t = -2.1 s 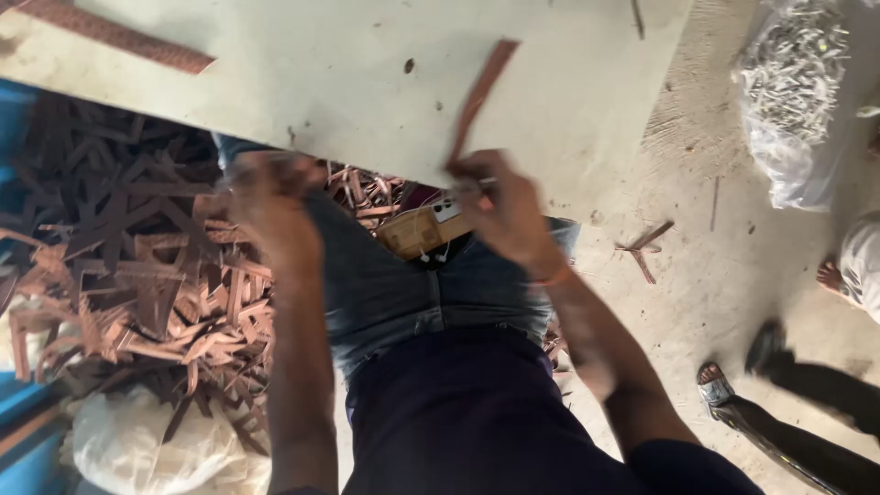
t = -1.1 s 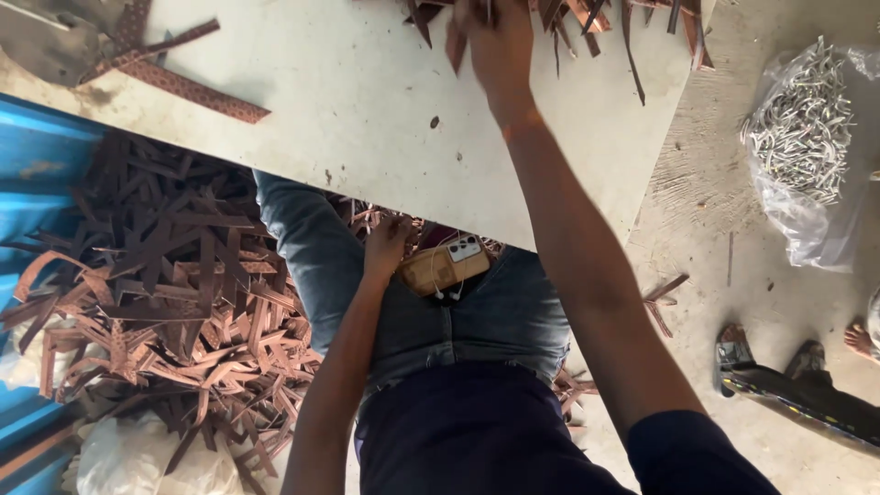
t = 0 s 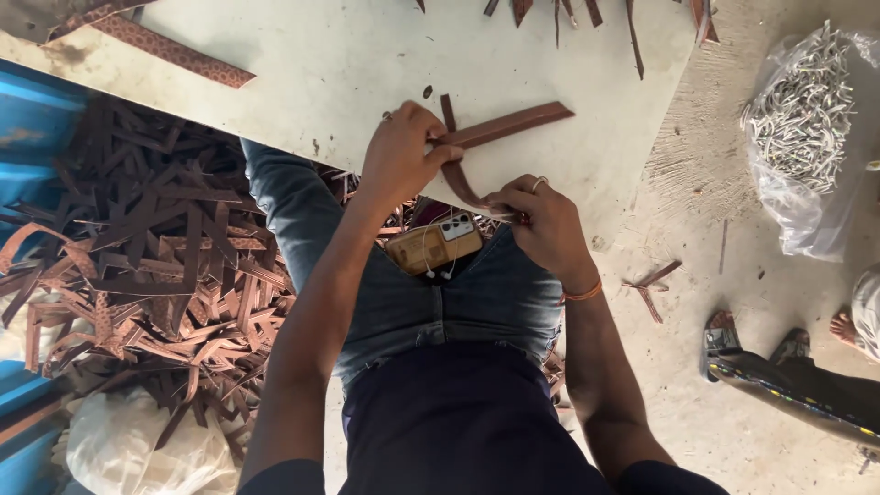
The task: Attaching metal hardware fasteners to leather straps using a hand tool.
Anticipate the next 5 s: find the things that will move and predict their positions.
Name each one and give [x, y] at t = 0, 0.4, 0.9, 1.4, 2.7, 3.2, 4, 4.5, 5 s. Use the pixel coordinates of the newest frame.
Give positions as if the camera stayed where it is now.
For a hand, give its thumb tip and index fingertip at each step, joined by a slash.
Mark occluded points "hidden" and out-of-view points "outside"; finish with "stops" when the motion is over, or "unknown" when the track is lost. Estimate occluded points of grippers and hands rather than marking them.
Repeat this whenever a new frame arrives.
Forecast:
brown V-shaped leather strap: [465, 140] [477, 158] [451, 141] [453, 137] [449, 137] [454, 136] stops
small metal snips with red handle: [506, 212] [519, 179] [525, 161] [517, 152] [483, 189] [494, 180] [497, 177] [470, 167] [467, 165]
short thin leather strip: [448, 113] [460, 132] [475, 156] [479, 148] [385, 169] hidden hidden hidden hidden
left hand: [459, 152]/[440, 137] [466, 178]/[468, 160] [440, 158]/[441, 140] [445, 161]/[436, 137] [448, 159]/[440, 154] [457, 160]/[452, 153] [452, 158]/[448, 151] stops
right hand: [514, 218]/[491, 197] [491, 171]/[485, 166] [489, 159]/[492, 148] [489, 149]/[500, 126] [470, 182]/[481, 167] [485, 189]/[500, 163] [485, 173]/[488, 146] [476, 173]/[476, 161] [476, 168]/[471, 156]

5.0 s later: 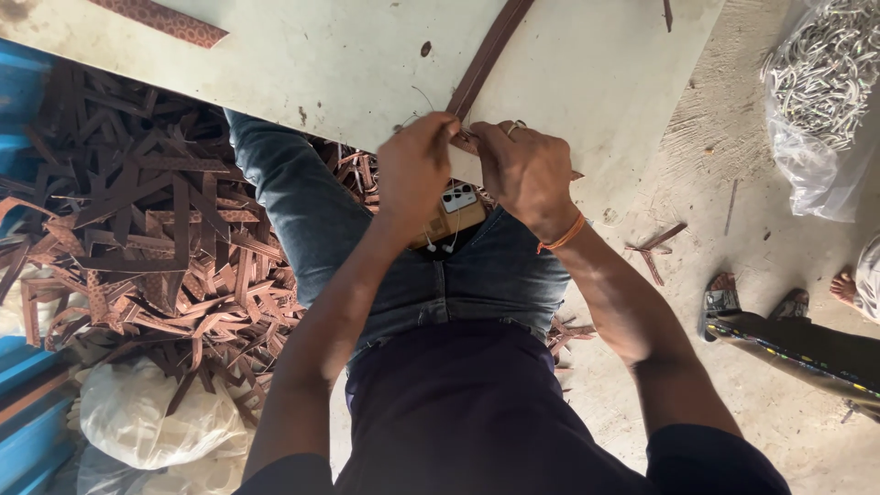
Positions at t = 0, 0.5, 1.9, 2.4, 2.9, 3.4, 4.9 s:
small metal snips with red handle: [472, 136] [476, 133] [466, 134] [471, 131] [470, 130] [460, 131] [450, 132]
short thin leather strip: hidden [424, 147] [411, 137] [399, 123] [424, 141] hidden [373, 116]
left hand: [449, 126]/[453, 122] [449, 127]/[448, 120] [438, 118]/[443, 122] [429, 115]/[437, 120] [439, 125]/[434, 123] [426, 132]/[426, 128] [387, 115]/[408, 124]
right hand: [482, 139]/[476, 126] [481, 140]/[477, 124] [471, 138]/[471, 128] [472, 138]/[477, 120] [470, 130]/[468, 120] [459, 132]/[463, 126] [451, 134]/[457, 128]

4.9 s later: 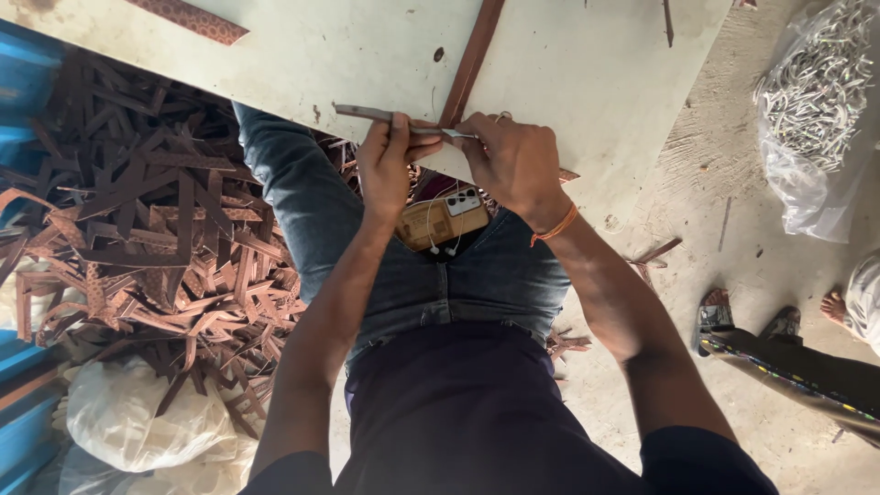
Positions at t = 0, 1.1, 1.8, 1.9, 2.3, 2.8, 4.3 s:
brown V-shaped leather strap: [455, 109] [454, 110] [454, 107] [454, 108] [471, 121] [206, 217] hidden
small metal snips with red handle: [461, 135] [460, 133] [458, 134] [455, 132] [486, 157] [333, 245] [534, 188]
short thin leather strip: [385, 117] [396, 120] [389, 117] [389, 117] [314, 136] hidden hidden
left hand: [399, 117]/[418, 126] [416, 123]/[424, 129] [409, 120]/[419, 128] [409, 120]/[419, 129] [344, 140]/[372, 139] [361, 162]/[370, 166] [478, 180]/[478, 179]
right hand: [462, 137]/[467, 131] [461, 136]/[465, 128] [455, 139]/[455, 126] [457, 139]/[455, 128] [492, 163]/[499, 137] [339, 235]/[310, 180] [516, 187]/[521, 175]

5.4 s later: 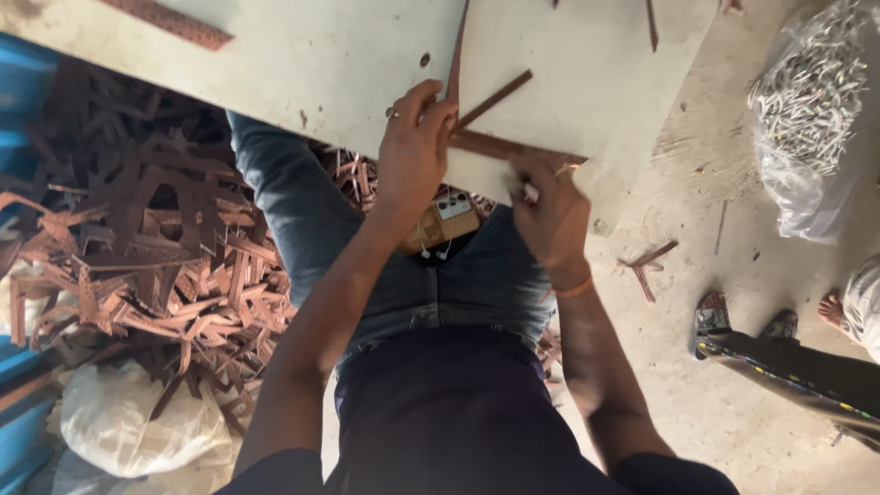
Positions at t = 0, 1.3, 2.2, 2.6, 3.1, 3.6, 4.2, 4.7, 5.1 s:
brown V-shaped leather strap: [461, 127] [449, 112] stops
small metal snips with red handle: [528, 191] [484, 155] [471, 139] [468, 140] [474, 141] [464, 136] [464, 139] [461, 135] [464, 143]
short thin leather strip: [495, 99] hidden hidden hidden hidden hidden [434, 159] stops
left hand: [446, 127]/[451, 113] [447, 156]/[450, 125] [450, 131]/[445, 129] [449, 133]/[445, 130] [442, 136]/[437, 137] [447, 140]/[439, 136] stops
right hand: [511, 183]/[513, 156] [454, 149]/[459, 135] [477, 144]/[478, 131] [478, 145]/[475, 132] [480, 145]/[473, 132] [475, 141]/[469, 125] [478, 142]/[469, 131] [473, 138]/[471, 130] [476, 147]/[470, 131]

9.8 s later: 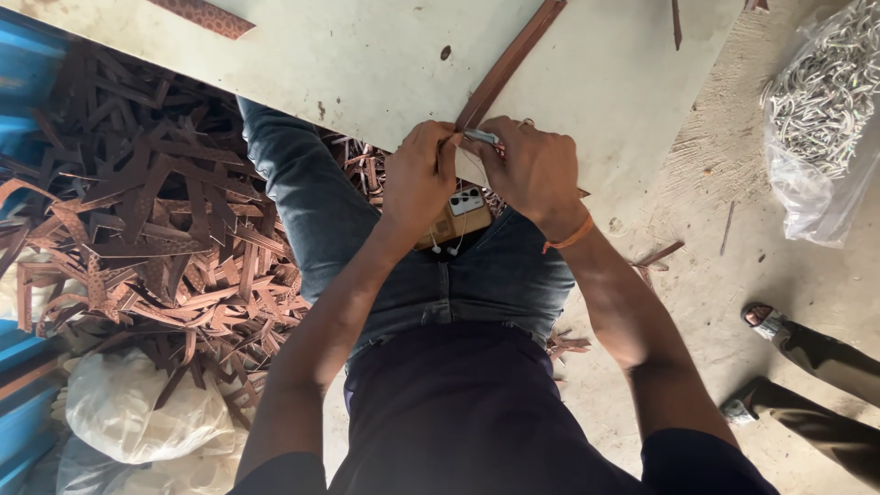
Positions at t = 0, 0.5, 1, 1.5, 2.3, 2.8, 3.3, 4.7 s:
brown V-shaped leather strap: [473, 113] [471, 115] [471, 114] [471, 111] [467, 118] [466, 118] [464, 117] [447, 144]
small metal snips with red handle: [484, 138] [482, 139] [479, 136] [478, 135] [467, 140] [472, 143] [470, 142] [468, 182]
short thin leather strip: hidden [419, 153] hidden hidden [402, 140] [405, 152] [408, 164] hidden
left hand: [455, 136]/[449, 134] [441, 132]/[442, 131] [447, 134]/[443, 131] [447, 135]/[443, 132] [429, 122]/[435, 133] [432, 139]/[430, 135] [425, 135]/[424, 134] [364, 188]/[365, 184]
right hand: [480, 142]/[485, 129] [484, 144]/[490, 130] [479, 142]/[488, 133] [477, 138]/[489, 134] [474, 146]/[481, 142] [468, 145]/[477, 137] [467, 147]/[478, 136] [443, 193]/[439, 163]

